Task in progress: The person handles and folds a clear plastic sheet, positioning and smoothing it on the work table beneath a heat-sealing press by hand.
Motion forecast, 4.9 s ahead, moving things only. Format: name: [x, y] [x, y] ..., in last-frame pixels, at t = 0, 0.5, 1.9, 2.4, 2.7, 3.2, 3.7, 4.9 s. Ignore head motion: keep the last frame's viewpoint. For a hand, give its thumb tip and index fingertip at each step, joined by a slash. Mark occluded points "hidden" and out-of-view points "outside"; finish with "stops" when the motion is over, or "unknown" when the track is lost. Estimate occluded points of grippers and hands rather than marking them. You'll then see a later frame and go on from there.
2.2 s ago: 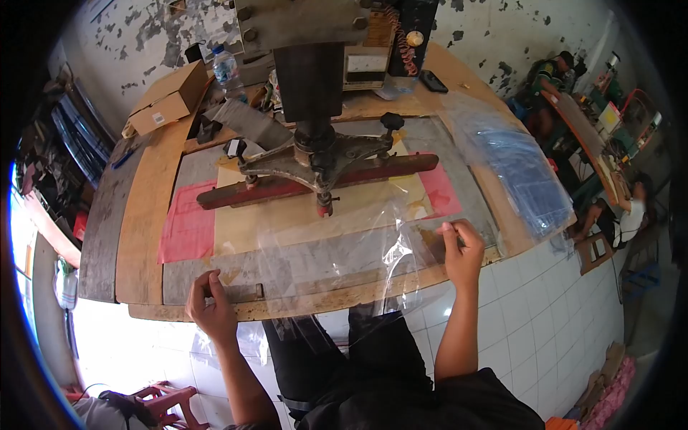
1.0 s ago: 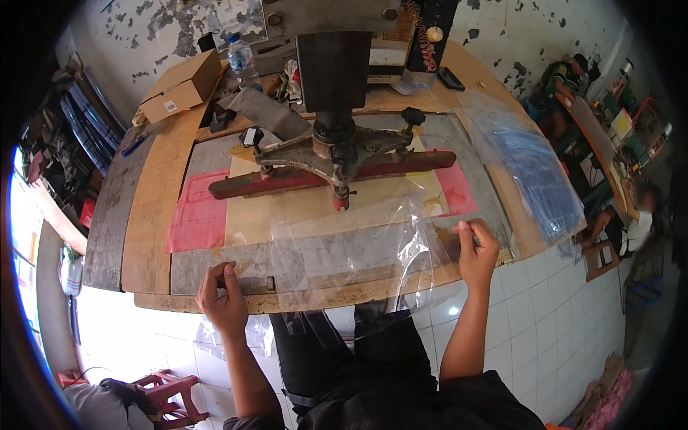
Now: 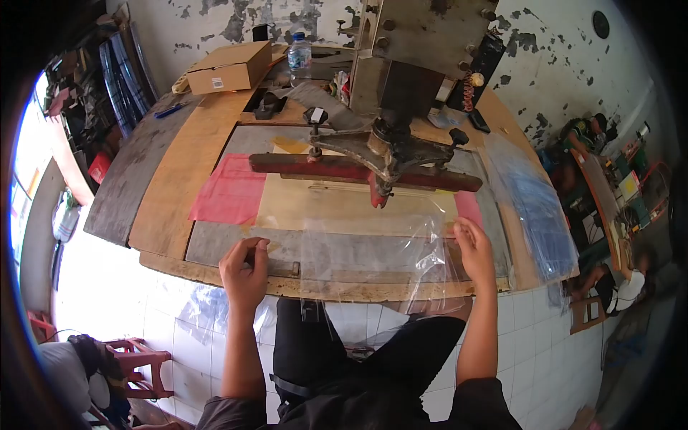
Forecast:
clear plastic sheet: [365, 263] [370, 272] [381, 278] [381, 284] [385, 290] [384, 293] [376, 307] [392, 292]
left hand: [262, 243]/[262, 243] [274, 244]/[265, 235] [308, 250]/[310, 240] [317, 258]/[312, 227] [319, 264]/[315, 230] [314, 271]/[310, 239] [313, 277]/[313, 251] [316, 276]/[317, 268]
right hand: [456, 225]/[454, 220] [454, 240]/[463, 215] [460, 257]/[457, 239] [460, 259]/[448, 243] [473, 261]/[454, 239] [477, 274]/[455, 237] [458, 278]/[449, 245] [469, 287]/[447, 257]

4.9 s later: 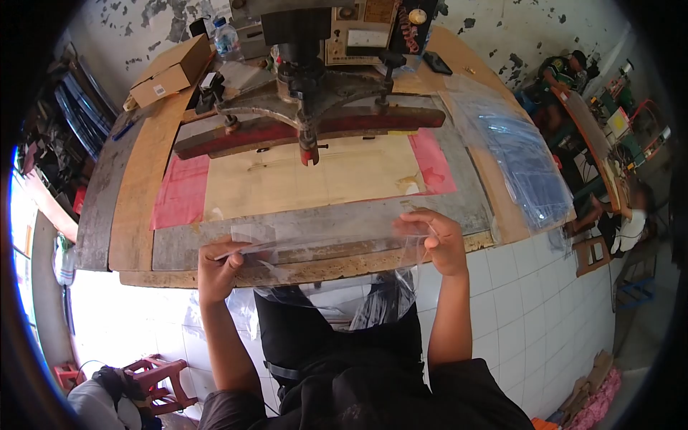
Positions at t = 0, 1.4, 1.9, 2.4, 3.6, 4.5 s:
left hand: [251, 258]/[256, 249] [246, 241]/[255, 243] [231, 231]/[247, 237] [232, 231]/[247, 238] [242, 238]/[237, 209] [245, 239]/[247, 220]
right hand: [430, 247]/[403, 212] [419, 229]/[409, 220] [412, 242]/[403, 226] [417, 225]/[412, 225] [411, 220]/[413, 217] [406, 218]/[411, 201]

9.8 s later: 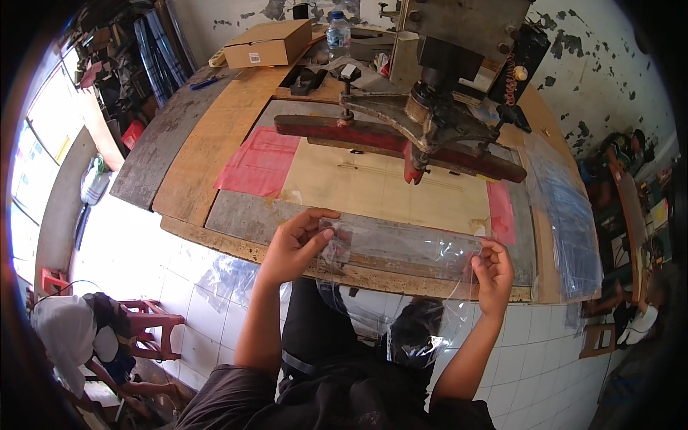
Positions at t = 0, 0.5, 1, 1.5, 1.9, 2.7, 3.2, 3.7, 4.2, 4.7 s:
clear plastic sheet: [398, 282] [398, 282] [397, 282] [398, 282] [398, 282] [405, 285] [408, 328] [402, 322] [400, 326] [416, 326]
left hand: [330, 232]/[335, 217] [329, 233]/[336, 218] [329, 233]/[336, 218] [331, 232]/[336, 215] [329, 233]/[335, 217] [338, 255]/[315, 206] [398, 317]/[398, 309] [359, 298]/[354, 291] [335, 287]/[327, 281] [349, 301]/[339, 294]
right hand: [474, 258]/[482, 242] [474, 258]/[481, 242] [473, 258]/[481, 243] [474, 258]/[482, 244] [474, 257]/[483, 242] [474, 282]/[488, 262] [410, 359]/[437, 301] [438, 339]/[466, 294] [474, 324]/[462, 337] [514, 310]/[505, 340]

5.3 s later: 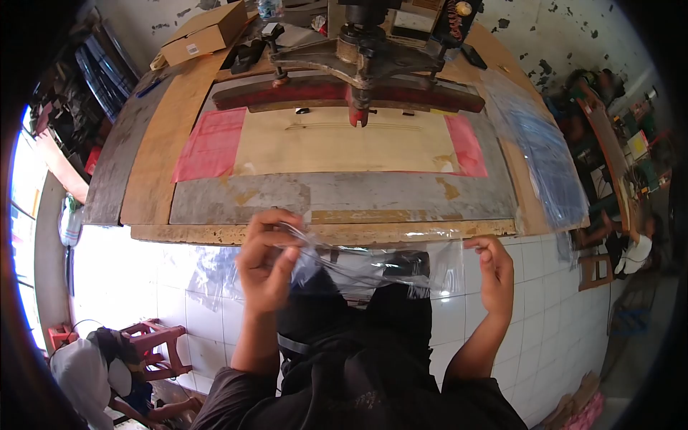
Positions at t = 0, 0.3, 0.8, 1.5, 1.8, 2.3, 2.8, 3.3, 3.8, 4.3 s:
clear plastic sheet: [378, 267] [354, 264] [358, 263] [379, 282] [401, 302] [405, 296] [403, 287] [388, 290] [414, 297] [413, 303]
left hand: [297, 249]/[299, 243] [245, 229]/[255, 222] [239, 239]/[248, 233] [267, 255]/[274, 246] [299, 280]/[315, 268] [333, 257]/[341, 242] [311, 246]/[315, 233] [358, 301]/[339, 274] [368, 295]/[356, 280] [369, 288]/[358, 277]
right hand: [489, 246]/[477, 245] [434, 304]/[425, 305] [452, 271]/[445, 245] [441, 320]/[405, 288] [389, 330]/[346, 277] [356, 317]/[343, 253] [379, 321]/[384, 251] [365, 316]/[368, 266] [376, 322]/[360, 276] [383, 320]/[369, 271]

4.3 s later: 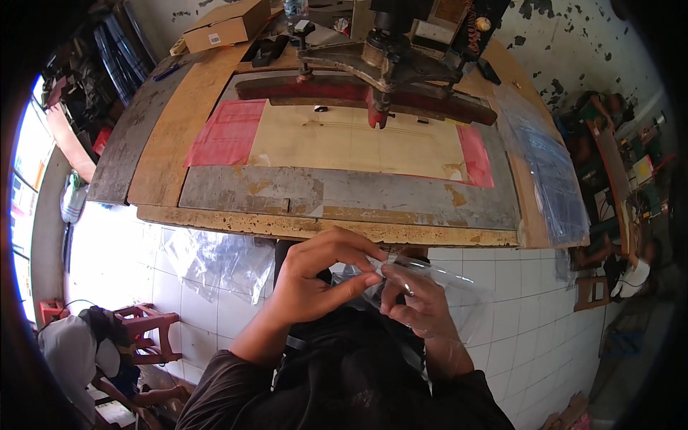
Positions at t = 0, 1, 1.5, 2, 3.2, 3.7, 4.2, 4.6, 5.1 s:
clear plastic sheet: [419, 299] [392, 272] [387, 277] [402, 265] [401, 269] [401, 270] [395, 272] [397, 276] [402, 282]
left hand: [379, 280]/[369, 269] [339, 228]/[331, 202] [392, 270]/[404, 240] [391, 265]/[389, 229] [396, 267]/[394, 249] [387, 263]/[390, 252] [385, 269]/[388, 256] [399, 283]/[402, 267] [391, 280]/[386, 269]
right hand: [388, 315]/[378, 265] [475, 323]/[465, 315] [387, 287]/[397, 249] [428, 262]/[436, 239] [409, 267]/[419, 254] [414, 270]/[417, 254] [405, 283]/[417, 270] [401, 285]/[414, 275] [410, 290]/[428, 282]

